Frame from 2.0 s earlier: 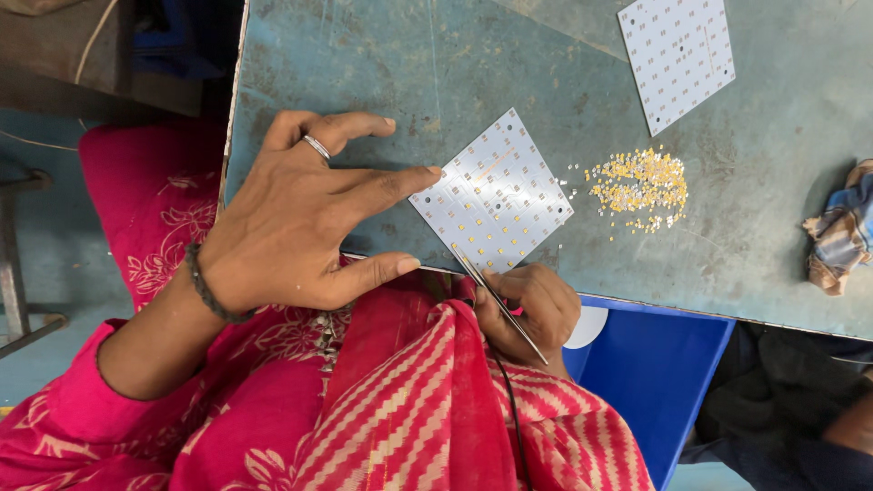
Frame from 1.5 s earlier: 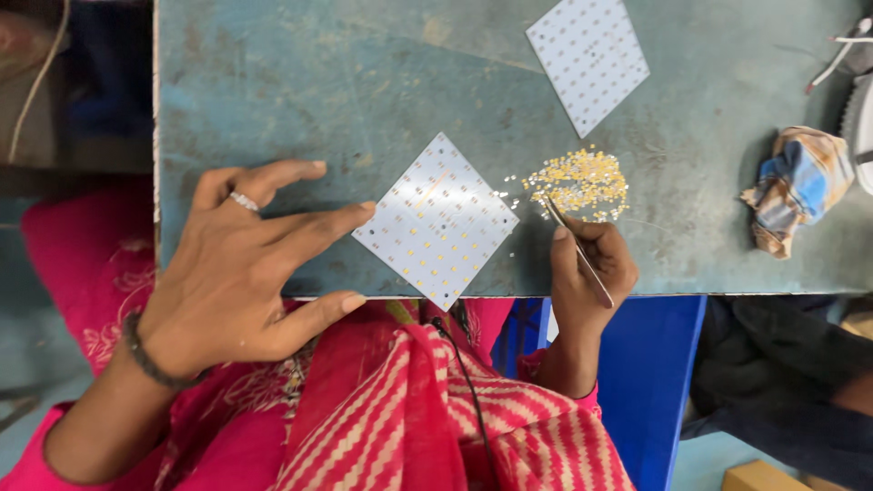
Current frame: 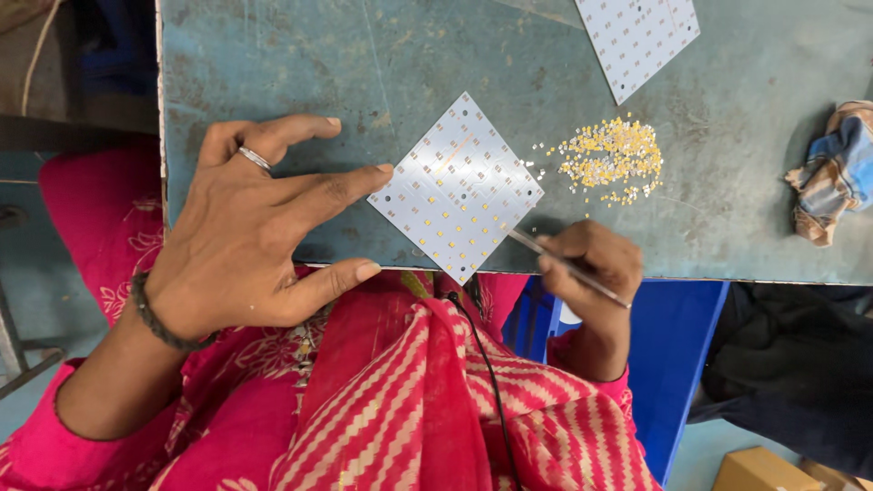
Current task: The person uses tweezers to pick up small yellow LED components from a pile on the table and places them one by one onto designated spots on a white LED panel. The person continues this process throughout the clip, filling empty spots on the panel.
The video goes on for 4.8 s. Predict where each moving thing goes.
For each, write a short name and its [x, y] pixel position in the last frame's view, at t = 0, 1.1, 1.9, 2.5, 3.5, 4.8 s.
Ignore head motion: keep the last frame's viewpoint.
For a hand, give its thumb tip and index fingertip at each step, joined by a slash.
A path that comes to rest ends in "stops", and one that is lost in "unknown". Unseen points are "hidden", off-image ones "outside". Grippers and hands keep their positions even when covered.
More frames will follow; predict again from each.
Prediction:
metal tweezers: [569, 269] [583, 222] [577, 260] [592, 216] [584, 250] [590, 243]
right hand: [538, 255]/[553, 252] [565, 204]/[577, 205] [548, 244]/[575, 248] [573, 198]/[590, 203] [551, 237]/[569, 233] [561, 233]/[573, 226]

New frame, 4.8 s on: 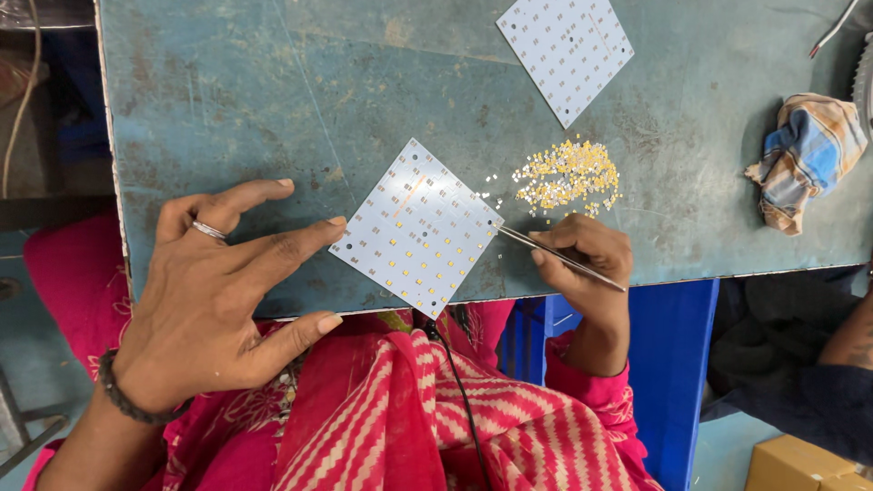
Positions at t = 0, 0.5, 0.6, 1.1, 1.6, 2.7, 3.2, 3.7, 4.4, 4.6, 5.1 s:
metal tweezers: [562, 258] [564, 256] [572, 257] [587, 249] [588, 250] [551, 245] [590, 236] [559, 230] [561, 230] [562, 238] [542, 261]
right hand: [533, 251]/[544, 243] [537, 248]/[549, 242] [549, 248]/[557, 237] [563, 236]/[572, 225] [566, 239]/[575, 232] [525, 236]/[536, 227] [562, 211]/[570, 210] [537, 215]/[546, 208] [540, 219]/[549, 210] [539, 226]/[548, 218] [515, 252]/[530, 245]

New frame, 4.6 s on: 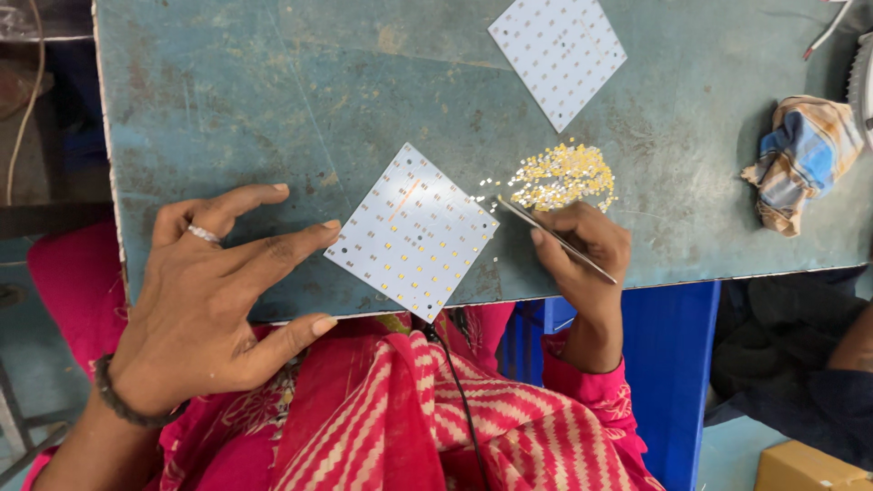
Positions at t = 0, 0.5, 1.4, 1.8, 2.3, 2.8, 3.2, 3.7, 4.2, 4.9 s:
metal tweezers: [558, 240] [539, 264] [535, 288] [544, 285] [546, 233] [548, 237] [526, 282] [564, 262] [602, 216] [579, 225]
left hand: [332, 321]/[329, 226] [335, 324]/[332, 228] [337, 321]/[331, 225] [334, 320]/[331, 226] [330, 325]/[327, 232] [333, 323]/[330, 228] [337, 326]/[333, 233] [335, 323]/[329, 232] outside/[569, 482] [780, 476]/[785, 448]
right hand: [535, 229]/[544, 221] [512, 255]/[526, 247] [508, 276]/[530, 274] [518, 277]/[532, 269] [529, 220]/[541, 222] [529, 224]/[538, 219] [498, 271]/[520, 270] [545, 252]/[551, 248] [591, 196]/[594, 202] [564, 204]/[563, 200]

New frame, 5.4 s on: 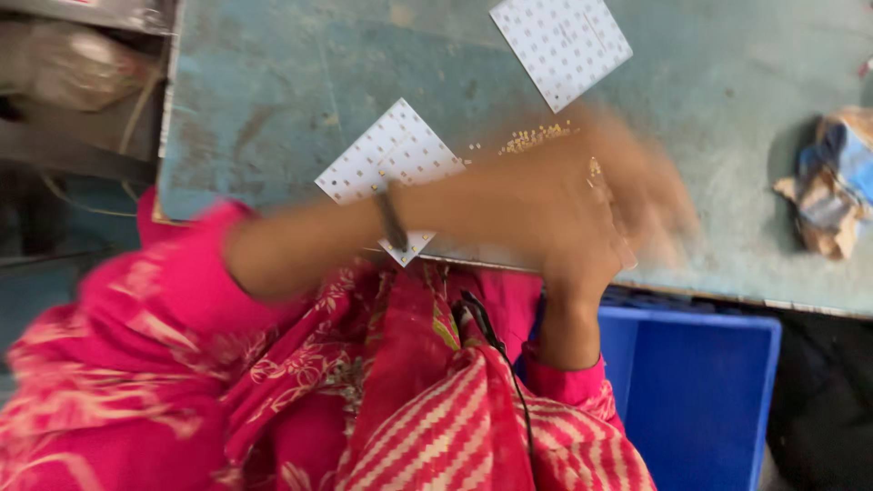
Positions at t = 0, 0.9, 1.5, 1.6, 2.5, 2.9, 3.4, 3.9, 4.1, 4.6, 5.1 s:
metal tweezers: [579, 226] [565, 259] [708, 205] [645, 215] [559, 302] [558, 299] [542, 296] [477, 286] [473, 288] [587, 281] [513, 290]
white LED panel with yellow LEDs: [400, 179] [437, 133] [423, 140] [423, 140] [423, 140] [423, 140] [429, 217] [420, 228] stops
left hand: [701, 291]/[773, 262] outside/[454, 12] outside/[439, 12] [436, 4]/[448, 25] [348, 91]/[456, 114] [372, 72]/[457, 122] [489, 85]/[457, 129] [475, 91]/[470, 103] [476, 91]/[468, 100] [483, 91]/[483, 100] [477, 90]/[474, 99]
right hand: [610, 207]/[602, 213] [570, 259]/[557, 262] [715, 192]/[700, 197] [647, 204]/[635, 211] [540, 280]/[561, 289] [539, 281]/[562, 288] [522, 268]/[535, 276] [459, 267]/[476, 275] [455, 271]/[473, 276] [578, 261]/[586, 263] [495, 268]/[511, 272]

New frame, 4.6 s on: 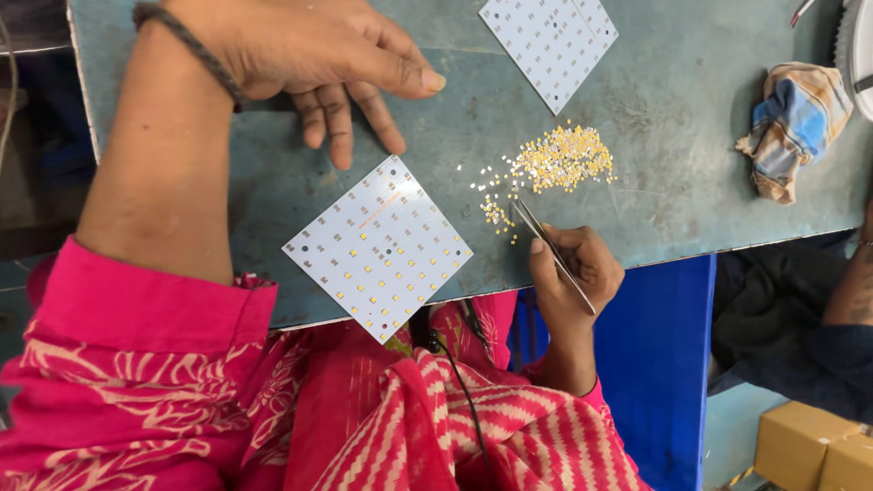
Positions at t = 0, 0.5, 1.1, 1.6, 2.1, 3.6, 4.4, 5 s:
metal tweezers: [554, 256] [489, 288] [465, 301] [547, 252] [547, 253] [528, 280] [533, 277] [497, 279]
left hand: [423, 89]/[413, 84] [417, 91]/[403, 85] [413, 96]/[396, 91] [418, 88]/[411, 88] [421, 95]/[410, 87] [417, 97]/[410, 96] [416, 103]/[400, 95] [411, 105]/[401, 98]
right hand: [542, 238]/[549, 238] [465, 269]/[483, 269] [442, 282]/[458, 284] [536, 230]/[544, 235] [534, 233]/[543, 235] [509, 260]/[526, 264] [512, 257]/[533, 262] [475, 266]/[491, 268]

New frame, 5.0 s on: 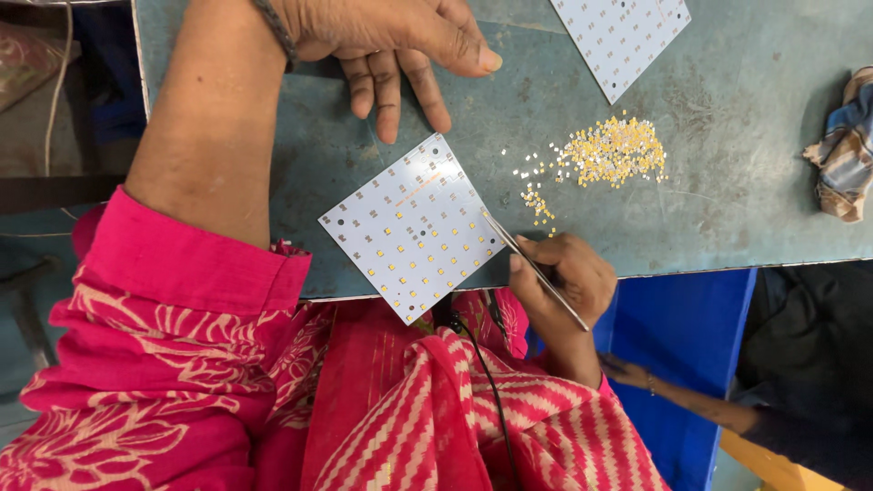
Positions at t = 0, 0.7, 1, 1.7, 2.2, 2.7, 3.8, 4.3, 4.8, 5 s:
metal tweezers: [537, 270] [589, 234] [582, 231] [587, 228] [529, 253] [585, 246] [509, 282] [520, 273] [580, 237] [576, 237]
left hand: [476, 71]/[460, 65] [484, 63]/[468, 69] [482, 65]/[468, 69] [485, 69]/[473, 69] [486, 68]/[468, 53] [483, 63]/[472, 63] [483, 63]/[468, 51] [484, 64]/[467, 48] [484, 64]/[469, 67] [482, 67]/[468, 66]
right hand: [516, 254]/[532, 257] [574, 213]/[582, 210] [566, 210]/[575, 205] [574, 207]/[582, 200] [506, 232]/[521, 235] [564, 216]/[571, 217] [489, 255]/[505, 259] [498, 248]/[511, 249] [567, 216]/[575, 215] [562, 216]/[572, 213]

